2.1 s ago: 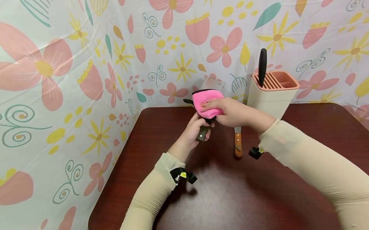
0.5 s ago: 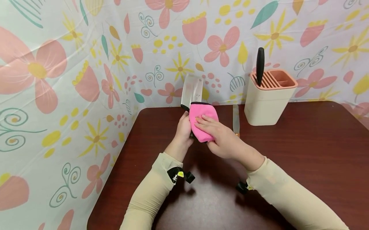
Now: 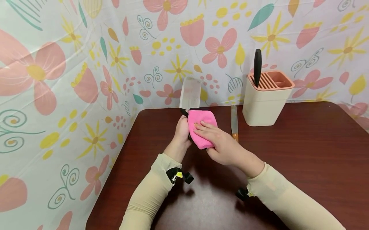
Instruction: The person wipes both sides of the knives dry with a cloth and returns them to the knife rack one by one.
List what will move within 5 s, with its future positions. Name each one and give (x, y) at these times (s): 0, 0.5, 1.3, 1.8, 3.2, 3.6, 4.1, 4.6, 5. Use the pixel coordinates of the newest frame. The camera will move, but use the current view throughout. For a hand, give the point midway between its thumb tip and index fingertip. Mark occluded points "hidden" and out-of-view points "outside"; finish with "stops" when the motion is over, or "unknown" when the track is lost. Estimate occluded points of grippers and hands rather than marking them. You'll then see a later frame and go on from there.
cleaver with dark wooden handle: (191, 101) (190, 102) (191, 103) (194, 104) (199, 102) (197, 103) (195, 104) (193, 104) (191, 103)
pink cloth with black trim: (202, 128) (202, 133) (204, 137) (223, 113) (210, 126) (209, 130) (206, 133) (205, 137) (204, 139)
left hand: (199, 112) (197, 111) (200, 114) (203, 116) (209, 112) (208, 115) (203, 115) (201, 116) (198, 117)
right hand: (208, 136) (208, 142) (212, 145) (237, 114) (215, 133) (214, 138) (211, 140) (208, 144) (208, 147)

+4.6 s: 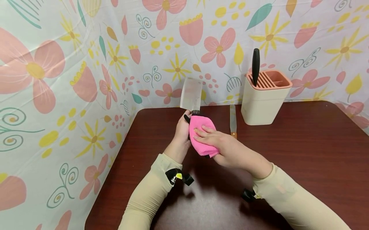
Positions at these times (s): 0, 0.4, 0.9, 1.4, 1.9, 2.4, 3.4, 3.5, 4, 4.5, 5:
cleaver with dark wooden handle: (191, 103) (190, 102) (189, 102) (187, 102) (186, 102) (184, 102) (188, 102) (188, 103) (192, 105) (196, 108) (201, 108)
pink cloth with black trim: (204, 135) (203, 138) (202, 141) (202, 142) (202, 144) (209, 144) (294, 135) (299, 131) (312, 138) (312, 138) (309, 141)
left hand: (200, 115) (196, 116) (196, 116) (196, 114) (195, 114) (193, 112) (199, 115) (200, 115) (203, 118) (209, 120) (206, 118)
right hand: (207, 143) (207, 146) (208, 147) (209, 147) (213, 148) (221, 146) (298, 132) (305, 132) (306, 146) (302, 143) (301, 108)

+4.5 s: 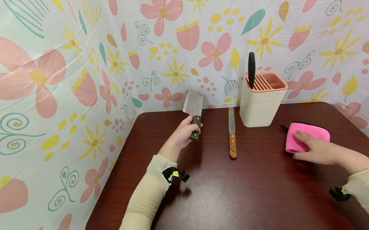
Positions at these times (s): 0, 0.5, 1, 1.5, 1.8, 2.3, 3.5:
cleaver with dark wooden handle: (194, 111) (199, 110) (199, 107) (206, 100) (208, 99) (219, 86) (253, 54)
left hand: (206, 122) (204, 120) (199, 116) (199, 105) (201, 94) (211, 61) (259, 17)
right hand: (299, 143) (297, 109) (283, 93) (278, 93) (279, 93) (280, 93) (282, 92)

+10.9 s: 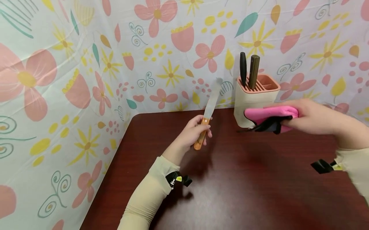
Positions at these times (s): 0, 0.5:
pink cloth with black trim: (271, 118) (243, 59)
slim knife with orange wooden handle: (208, 114) (207, 104)
left hand: (217, 123) (216, 115)
right hand: (280, 115) (259, 65)

